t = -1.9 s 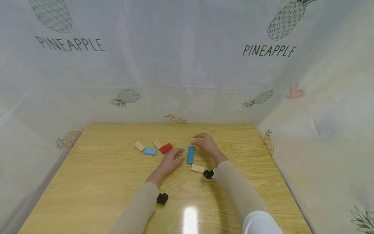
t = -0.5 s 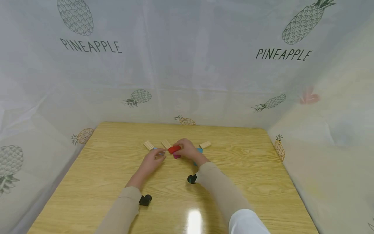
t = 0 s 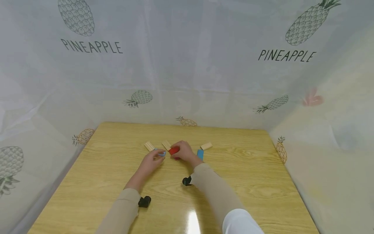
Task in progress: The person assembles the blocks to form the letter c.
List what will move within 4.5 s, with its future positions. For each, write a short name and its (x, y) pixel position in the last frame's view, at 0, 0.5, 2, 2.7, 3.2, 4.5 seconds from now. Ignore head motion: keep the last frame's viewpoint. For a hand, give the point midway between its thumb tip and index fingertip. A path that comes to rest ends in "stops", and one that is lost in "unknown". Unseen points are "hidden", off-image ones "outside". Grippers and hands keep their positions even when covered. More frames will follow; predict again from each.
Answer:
red rectangular block: (174, 150) (174, 150) (194, 144) (209, 143) (215, 144) (220, 145)
left hand: (164, 156) (163, 156) (179, 155) (194, 156) (199, 157) (200, 160)
right hand: (170, 153) (170, 154) (189, 146) (204, 145) (211, 146) (216, 147)

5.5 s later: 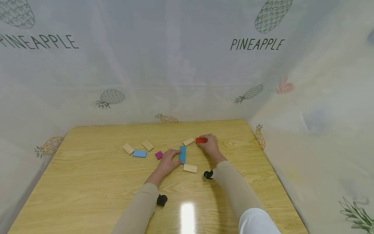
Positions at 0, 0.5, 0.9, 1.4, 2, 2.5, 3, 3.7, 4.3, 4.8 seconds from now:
right hand: (199, 141) (202, 142) (202, 141) (201, 141) (201, 141) (201, 141) (201, 141) (200, 136) (182, 141) (164, 147)

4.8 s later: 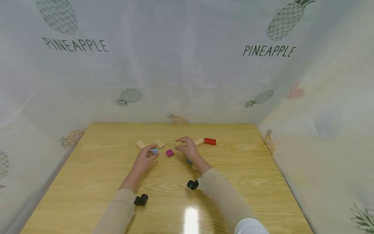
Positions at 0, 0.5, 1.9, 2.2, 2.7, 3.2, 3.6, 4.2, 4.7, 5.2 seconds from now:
light blue rectangular block: (153, 151) (153, 151) (151, 151) (152, 152) (159, 150) (173, 149) (184, 148) (197, 151) (206, 156) (213, 160)
left hand: (157, 151) (145, 154) (134, 155) (135, 155) (143, 152) (154, 150) (163, 150) (175, 150) (186, 154) (192, 156)
right hand: (176, 145) (160, 152) (153, 154) (154, 154) (161, 152) (176, 152) (186, 151) (201, 154) (210, 159) (218, 164)

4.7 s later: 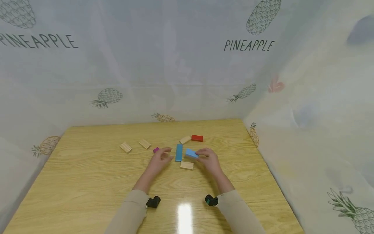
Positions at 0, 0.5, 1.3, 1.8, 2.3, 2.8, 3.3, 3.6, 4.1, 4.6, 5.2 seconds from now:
light blue rectangular block: (192, 154) (200, 158) (202, 165) stops
left hand: (172, 154) (178, 156) (181, 159) stops
right hand: (196, 158) (204, 162) (206, 170) stops

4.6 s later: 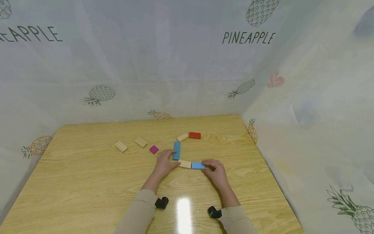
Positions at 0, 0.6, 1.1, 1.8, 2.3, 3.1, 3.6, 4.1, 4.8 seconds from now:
right hand: (203, 169) (203, 169) (203, 167) (189, 161) (167, 157) (143, 151) stops

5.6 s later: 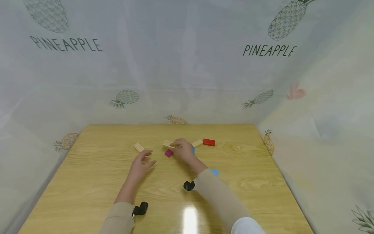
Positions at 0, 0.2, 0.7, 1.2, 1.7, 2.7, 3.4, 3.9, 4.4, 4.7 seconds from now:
plain wooden block: (168, 144) (175, 144) (190, 148) (203, 152) (215, 158) (227, 167) stops
left hand: (153, 158) (158, 158) (173, 161) (183, 161) (189, 160) stops
right hand: (171, 149) (177, 149) (193, 152) (206, 156) (219, 162) (232, 170) (230, 170) stops

